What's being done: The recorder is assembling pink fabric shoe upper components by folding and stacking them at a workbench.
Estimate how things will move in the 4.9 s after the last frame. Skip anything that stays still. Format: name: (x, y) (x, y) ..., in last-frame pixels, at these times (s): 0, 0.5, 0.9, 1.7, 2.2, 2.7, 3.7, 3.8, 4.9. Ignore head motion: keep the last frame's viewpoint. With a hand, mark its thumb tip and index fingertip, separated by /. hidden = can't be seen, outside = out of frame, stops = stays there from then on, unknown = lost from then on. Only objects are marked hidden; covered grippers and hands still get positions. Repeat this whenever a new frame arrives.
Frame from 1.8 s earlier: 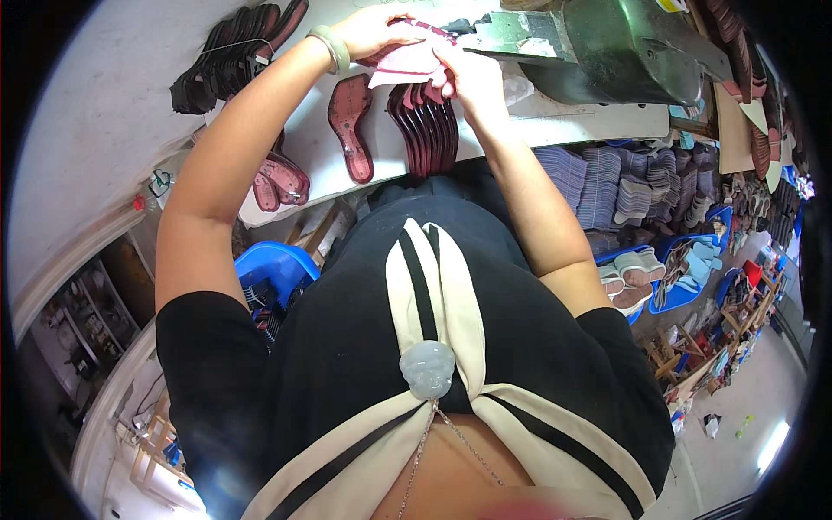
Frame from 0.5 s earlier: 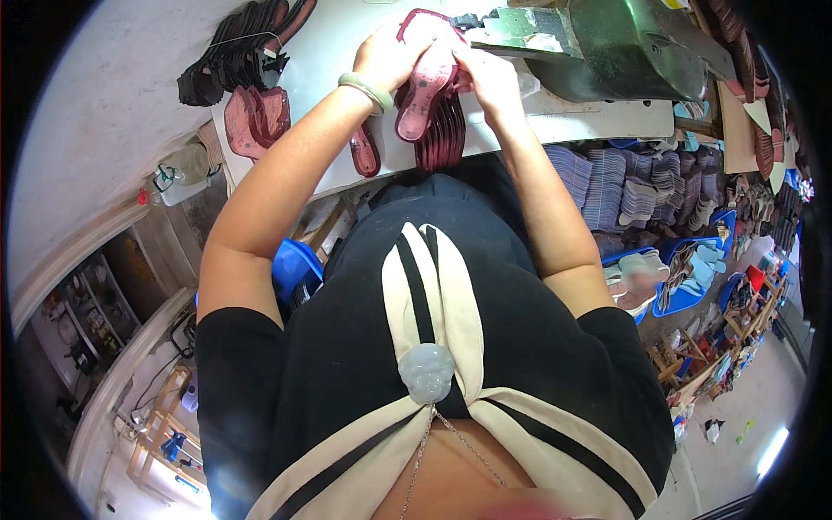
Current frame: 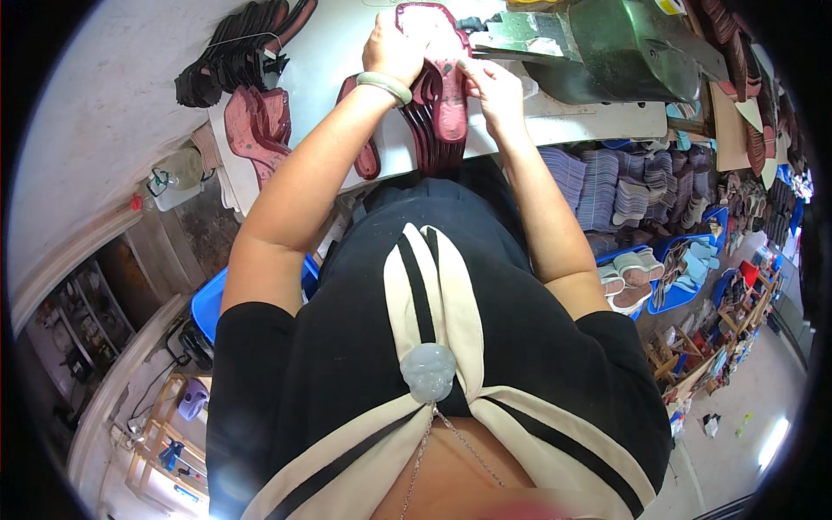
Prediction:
pink insole with maroon edging: (442, 62) (397, 107) (376, 136) (316, 134) (212, 201) (236, 153) (339, 93) (336, 93) (345, 100)
pink insole with maroon edging: (365, 153) (365, 153) (365, 153) (365, 153) (311, 116) hidden hidden hidden hidden
stack of maroon-edged insoles: (259, 127) (259, 127) (259, 127) (259, 127) (259, 127) (279, 146) (314, 132) (312, 132) (293, 130)
left hand: (433, 31)/(396, 23) (376, 81)/(360, 79) (358, 124)/(346, 123) (346, 159)/(320, 143) (230, 194)/(225, 186) (251, 169)/(247, 149) (314, 144)/(305, 130) (312, 147)/(301, 132) (306, 139)/(284, 135)
right hand: (459, 64)/(458, 70) (416, 91)/(408, 83) (393, 123)/(389, 121) (369, 114)/(356, 116) (321, 143)/(326, 133) (295, 147)/(290, 119) (330, 142)/(345, 99) (328, 145)/(340, 102) (312, 141)/(316, 108)

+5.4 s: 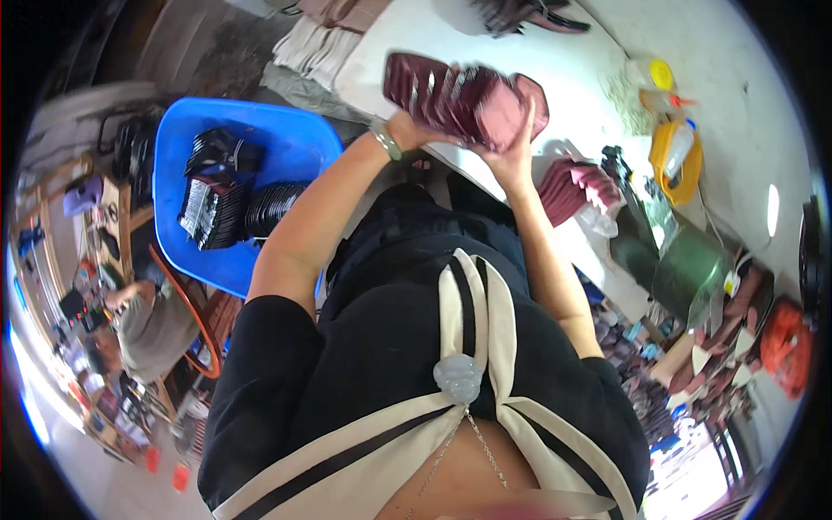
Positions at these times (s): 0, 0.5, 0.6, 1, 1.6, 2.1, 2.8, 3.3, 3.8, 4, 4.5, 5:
stack of maroon-edged insoles: (455, 101) (460, 104) (458, 100) (452, 98) (449, 81) (438, 41) (460, 76) (517, 99) (361, 104) (309, 139) (287, 188) (291, 159)
thin rubber band: hidden hidden hidden hidden hidden (612, 86) (651, 72) (575, 116) (424, 189) (379, 145) (293, 197) hidden
left hand: (461, 133)/(467, 91) (459, 89)/(453, 83) (451, 77)/(456, 86) (412, 74)/(469, 84) (441, 107)/(431, 44) (397, 30)/(440, 34) (439, 46)/(498, 59) (442, 38)/(558, 66) (377, 99)/(379, 75) (321, 117)/(352, 99) (266, 181)/(295, 156) (328, 156)/(307, 143)
right hand: (467, 145)/(537, 99) (457, 116)/(494, 88) (457, 114)/(493, 86) (473, 113)/(483, 64) (595, 80)/(597, 86) (616, 84)/(616, 82) (662, 74)/(655, 68) (575, 98)/(573, 106) (461, 200)/(446, 171) (395, 186)/(389, 119) (376, 171)/(357, 158) (532, 209)/(548, 204)

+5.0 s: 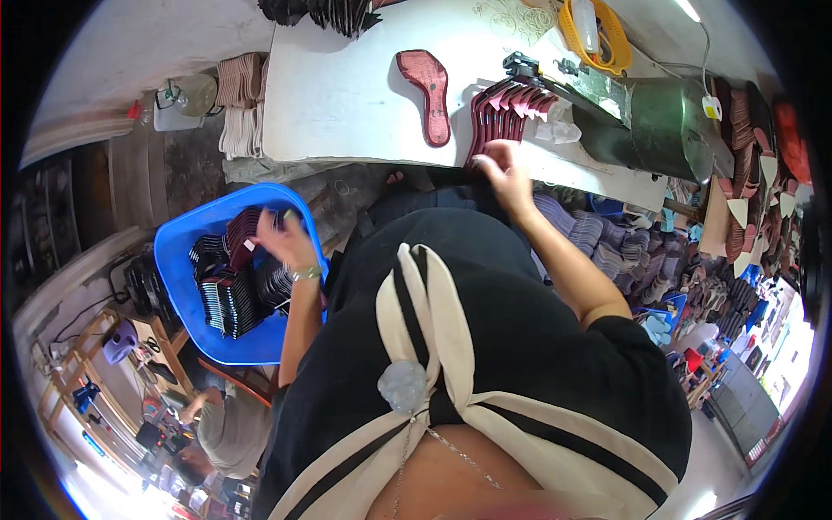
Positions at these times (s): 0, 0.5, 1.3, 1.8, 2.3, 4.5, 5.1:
pink insole with maroon edging: (429, 88) (395, 90) (311, 97) stops
stack of insoles with pink fabric flaps: (501, 117) (499, 117) (446, 111) (456, 116) (460, 126) stops
pink insole with maroon edging: hidden hidden hidden (458, 82) (517, 73) (527, 71) (536, 82)
left hand: (289, 216)/(269, 215) (394, 115)/(377, 96) (436, 122)/(416, 101) (451, 149)/(416, 81) (466, 52)/(502, 63) (526, 61)/(517, 46) (528, 60)/(498, 46)
right hand: (476, 159)/(490, 146) (474, 147)/(527, 124) (452, 149)/(463, 132) (443, 117)/(439, 105) (525, 104)/(510, 87) (533, 79)/(525, 91) (527, 107)/(519, 110)

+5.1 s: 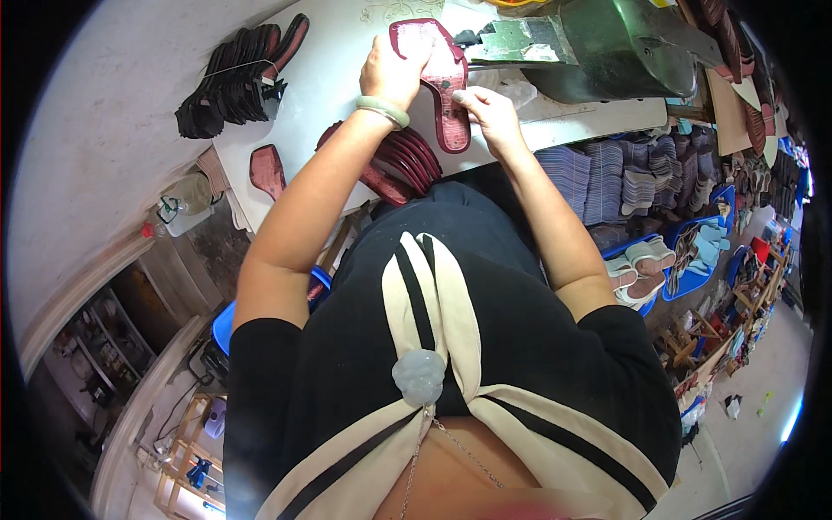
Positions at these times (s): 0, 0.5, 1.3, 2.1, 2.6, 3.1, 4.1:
pink insole with maroon edging: (439, 75) (346, 135) (279, 182) stops
pink insole with maroon edging: hidden hidden (350, 139) (417, 119) (432, 70) (416, 62) (440, 78)
left hand: (429, 47)/(396, 48) (341, 107)/(328, 115) (348, 168)/(348, 159) (374, 99)/(396, 106) (435, 56)/(439, 35) (424, 51)/(431, 38) (436, 49)/(409, 45)
right hand: (456, 96)/(451, 100) (376, 113)/(375, 111) (369, 187)/(358, 154) (413, 173)/(410, 153) (454, 81)/(444, 98) (442, 62)/(439, 76) (449, 108)/(445, 102)

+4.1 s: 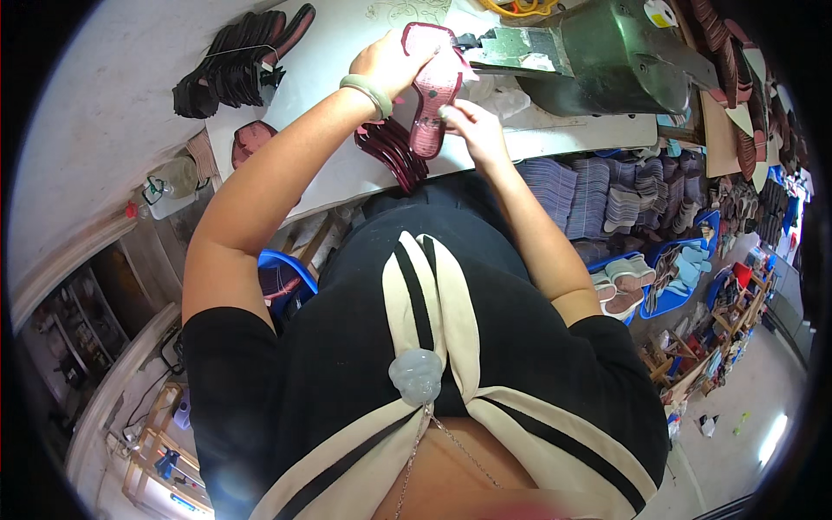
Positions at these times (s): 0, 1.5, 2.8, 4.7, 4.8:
stack of insoles with pink fabric flaps: (393, 149) (376, 127) (383, 118) (361, 136) (361, 136)
pink insole with maroon edging: (437, 81) (279, 155) stops
pink insole with maroon edging: hidden hidden (328, 129) (415, 55) (412, 61)
left hand: (436, 51)/(410, 45) (363, 154)/(344, 151) (343, 151)/(292, 122) (428, 44)/(438, 35) (423, 48)/(430, 35)
right hand: (442, 110)/(439, 104) (385, 161)/(383, 152) (384, 145)/(396, 125) (441, 68)/(430, 82) (444, 67)/(433, 81)

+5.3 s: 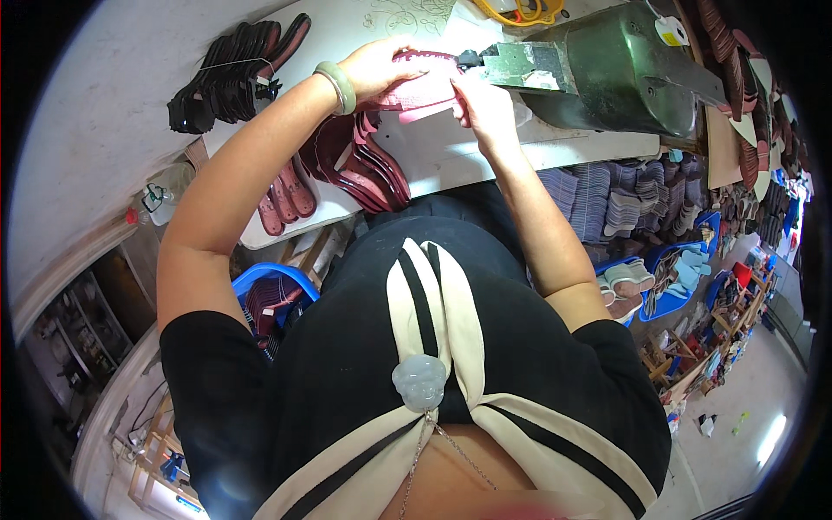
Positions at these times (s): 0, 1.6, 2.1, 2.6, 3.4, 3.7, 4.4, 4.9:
stack of insoles with pink fabric flaps: (359, 162) (359, 162) (359, 162) (359, 162) (348, 151) (350, 141) (376, 176) (374, 208)
pink insole with maroon edging: (413, 86) (439, 93) (369, 140) (271, 169) stops
left hand: (428, 71)/(427, 63) (431, 65)/(391, 63) (357, 123)/(331, 122) (250, 169)/(232, 169) (377, 159)/(365, 155) (387, 151)/(374, 144) (388, 171)/(373, 157) (346, 155)/(349, 147)
right hand: (451, 81)/(450, 99) (457, 114)/(450, 115) (392, 123)/(380, 123) (364, 207)/(347, 183) (393, 164)/(402, 131) (391, 146)/(405, 133) (380, 148)/(405, 120) (391, 155)/(405, 112)

